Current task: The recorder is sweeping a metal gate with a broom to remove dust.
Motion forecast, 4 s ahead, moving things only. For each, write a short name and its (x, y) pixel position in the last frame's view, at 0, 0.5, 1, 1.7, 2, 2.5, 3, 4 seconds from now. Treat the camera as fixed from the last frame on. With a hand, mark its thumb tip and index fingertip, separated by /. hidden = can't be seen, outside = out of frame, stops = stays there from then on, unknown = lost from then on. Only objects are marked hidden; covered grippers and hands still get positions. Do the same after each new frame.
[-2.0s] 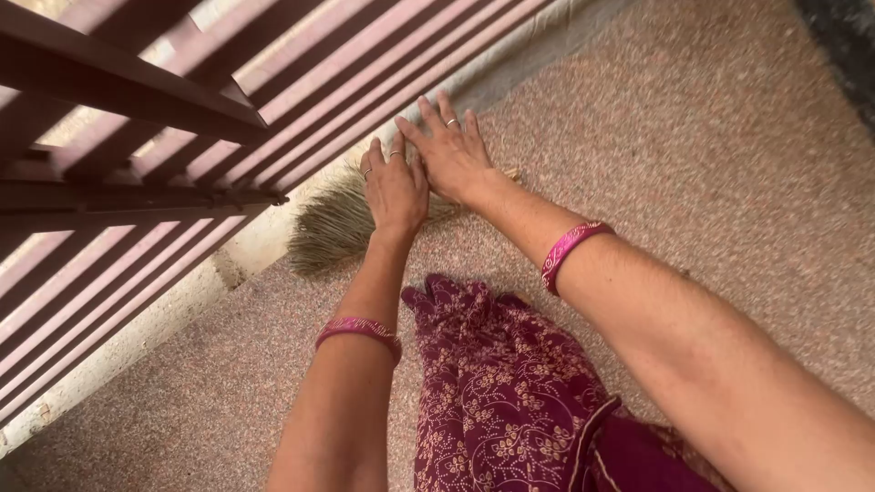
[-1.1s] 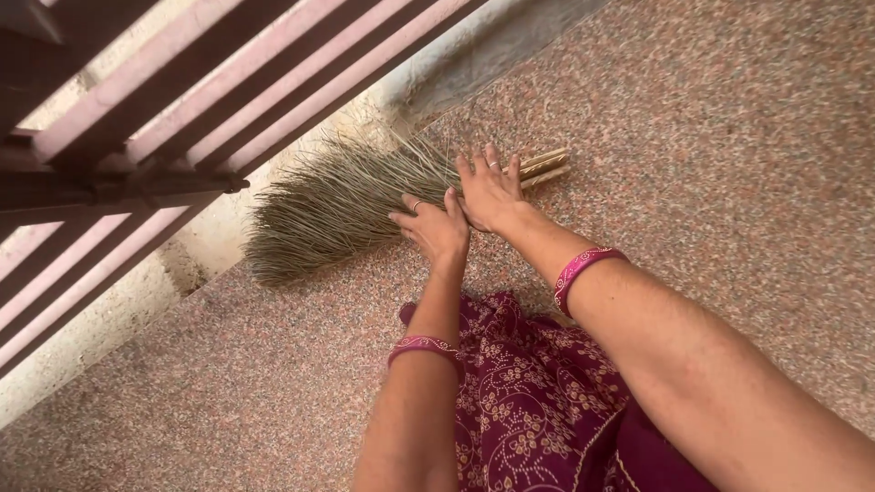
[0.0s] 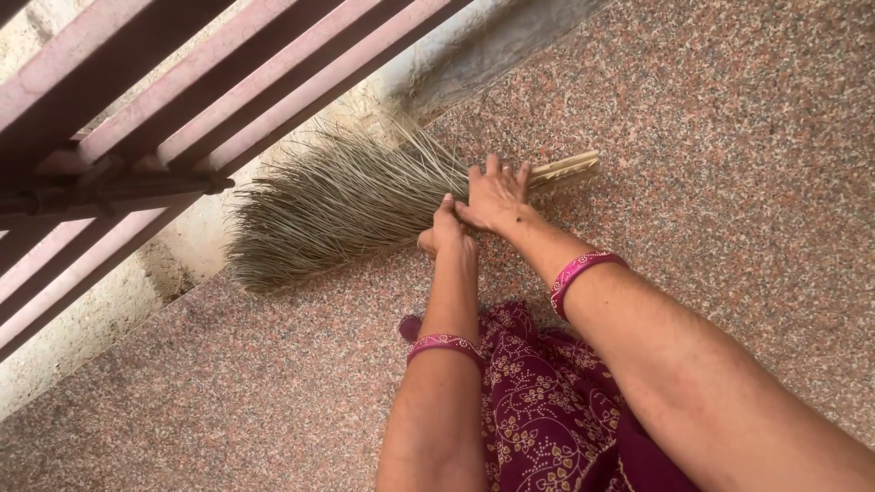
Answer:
palm-leaf hand broom: (396, 205) (392, 195) (440, 124) hidden hidden hidden hidden hidden
left hand: (450, 198)/(450, 209) (439, 189)/(435, 204) (492, 189)/(465, 209) (605, 236)/(575, 221) (714, 218)/(661, 193) unknown
right hand: (457, 208)/(479, 173) (443, 198)/(465, 160) (493, 191)/(542, 218) (622, 249)/(653, 327) (721, 212)/(681, 296) unknown

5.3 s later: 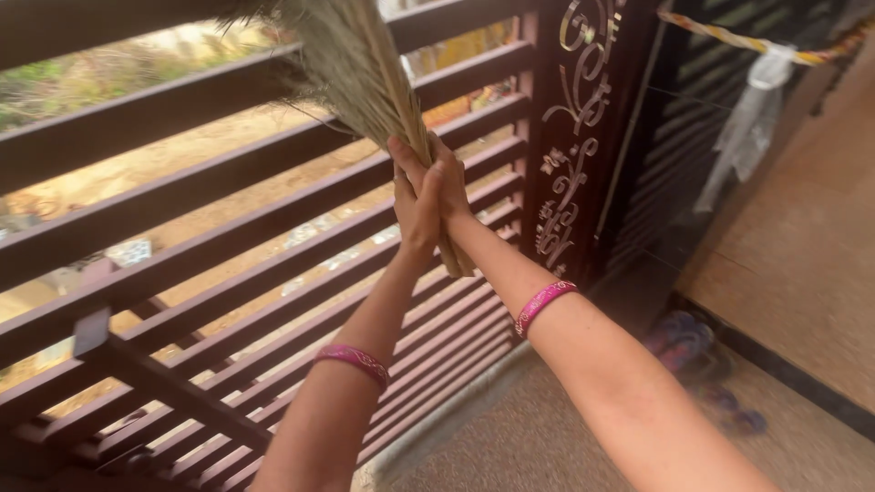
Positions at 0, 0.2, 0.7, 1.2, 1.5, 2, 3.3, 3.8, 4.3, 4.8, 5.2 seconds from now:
palm-leaf hand broom: (376, 89) (421, 98) (407, 137) (253, 118) (256, 112) (462, 51) (473, 45) (468, 44) (447, 77) (500, 61) (603, 28)
left hand: (434, 164)/(401, 145) (439, 170)/(440, 154) (435, 230)/(439, 204) (326, 192)/(309, 172) (352, 185)/(374, 185) (439, 149)/(466, 182) (507, 144)/(515, 156) (531, 134)/(532, 147) (495, 170)/(493, 184) (536, 158)/(535, 171) (594, 128)/(605, 142)
right hand: (391, 142)/(407, 151) (419, 157)/(439, 161) (430, 215)/(430, 178) (278, 179)/(294, 133) (272, 135)/(302, 109) (451, 75)/(491, 80) (481, 79)/(490, 82) (492, 69)/(504, 36) (470, 115)/(480, 78) (524, 95)/(537, 63) (604, 49)/(637, 33)

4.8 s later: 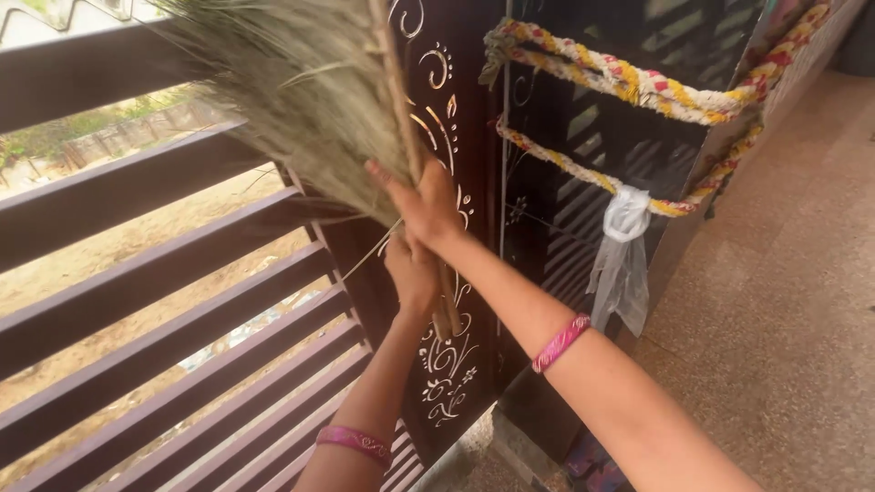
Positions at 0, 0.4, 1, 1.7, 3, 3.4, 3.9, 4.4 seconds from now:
palm-leaf hand broom: (350, 126) (461, 85) (353, 133) (335, 91) (243, 141) outside (18, 203) outside
left hand: (412, 222)/(420, 231) (472, 185)/(490, 195) (399, 219)/(406, 215) (377, 201)/(394, 210) (303, 267)/(319, 263) (133, 372)/(152, 369) (151, 323)/(204, 339) outside/(52, 379)
right hand: (368, 167)/(384, 128) (459, 109)/(491, 91) (353, 167)/(373, 129) (323, 131)/(355, 105) (232, 205)/(275, 163) outside (6, 273)/(79, 235) outside

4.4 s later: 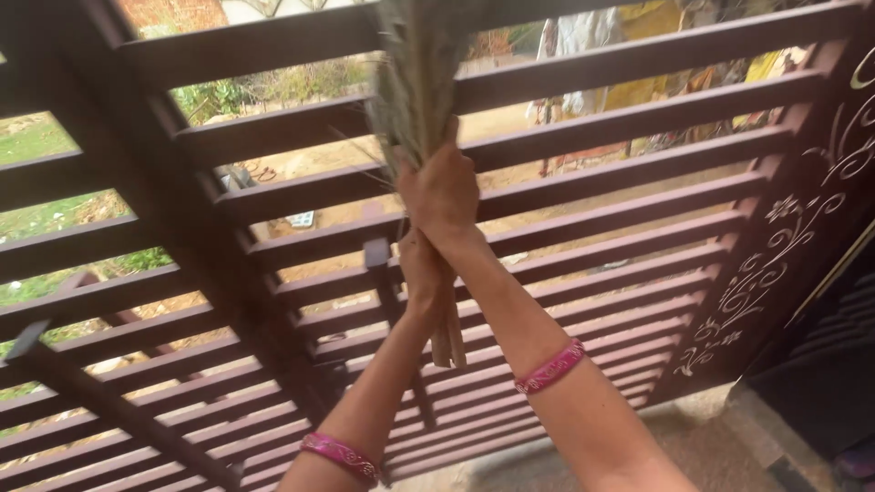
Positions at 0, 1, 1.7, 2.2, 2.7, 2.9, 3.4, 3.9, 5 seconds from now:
palm-leaf hand broom: (418, 109) (356, 131) (405, 147) (355, 188) (265, 194) (308, 174) (315, 173) (265, 145) (362, 201)
left hand: (424, 216)/(448, 223) (364, 230)/(394, 264) (389, 228)/(405, 265) (343, 278)/(364, 309) (240, 277)/(245, 315) (277, 256)/(271, 294) (253, 275)/(255, 244) (158, 262)/(142, 255) (241, 274)/(233, 271)
right hand: (397, 151)/(435, 134) (343, 172)/(376, 160) (398, 168)/(420, 172) (327, 218)/(365, 205) (236, 222)/(288, 217) (292, 201)/(333, 206) (264, 207)/(317, 254) (185, 212)/(133, 167) (280, 243)/(279, 211)

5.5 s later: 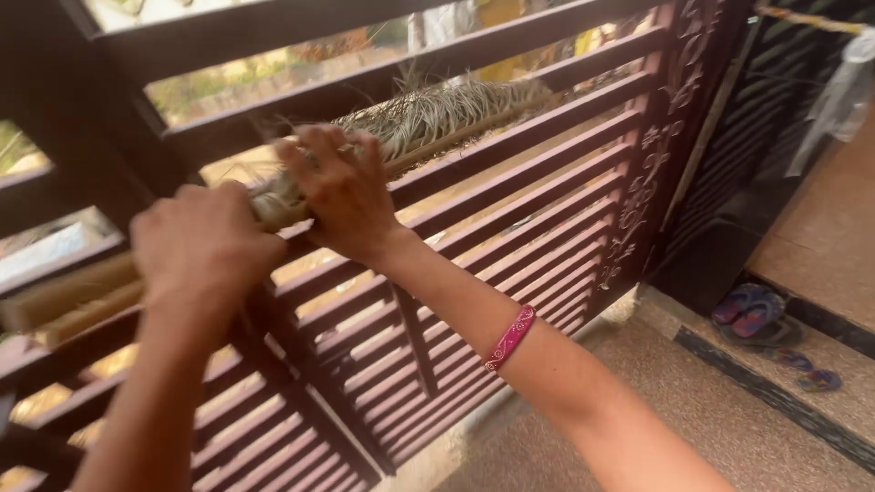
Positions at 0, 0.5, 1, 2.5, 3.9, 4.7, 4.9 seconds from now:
palm-leaf hand broom: (383, 144) (362, 190) (456, 161) (332, 210) (301, 166) (258, 105) (213, 92)
left hand: (255, 245)/(238, 251) (266, 277)/(234, 285) (378, 250)/(371, 253) (365, 317)/(321, 306) (423, 208)/(387, 207) (387, 140)/(292, 105) (364, 112)/(265, 93)
right hand: (303, 206)/(285, 149) (282, 247)/(287, 228) (426, 217)/(409, 197) (329, 250)/(396, 174) (417, 209)/(414, 157) (379, 142)/(384, 96) (362, 115)/(364, 86)

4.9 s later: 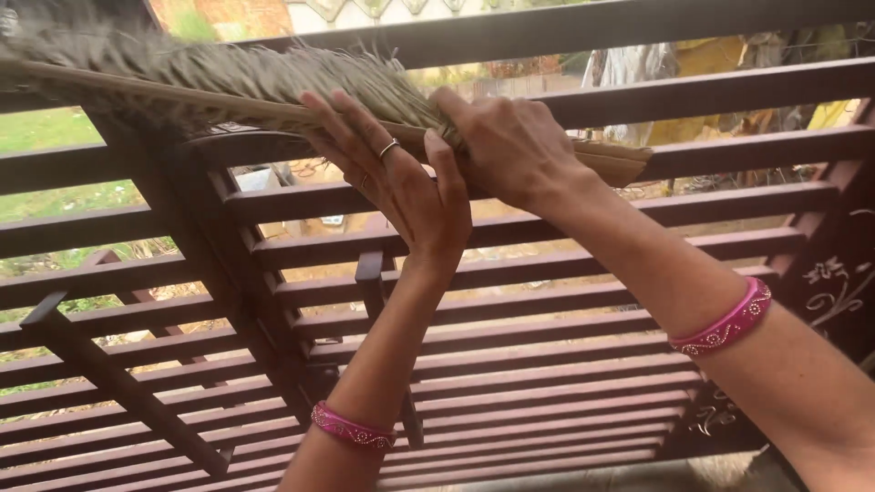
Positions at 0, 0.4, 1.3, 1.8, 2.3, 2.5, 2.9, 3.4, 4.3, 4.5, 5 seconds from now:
palm-leaf hand broom: (308, 93) (203, 94) (151, 116) (125, 99) (150, 100) (118, 116) (207, 81) (1, 92) outside outside outside
left hand: (431, 134)/(331, 104) (323, 121)/(224, 123) (274, 187)/(194, 154) (253, 156)/(150, 128) (264, 182)/(185, 140) (249, 177)/(145, 138) (281, 163)/(191, 110) (138, 170)/(45, 131) (34, 136)/outside outside (20, 25)/outside
right hand: (438, 135)/(451, 109) (344, 139)/(347, 123) (311, 209)/(305, 179) (275, 168)/(283, 142) (285, 211)/(284, 165) (273, 194)/(276, 170) (302, 192)/(319, 147) (176, 203)/(176, 158) (78, 184)/(95, 148) outside (39, 53)/(55, 30)

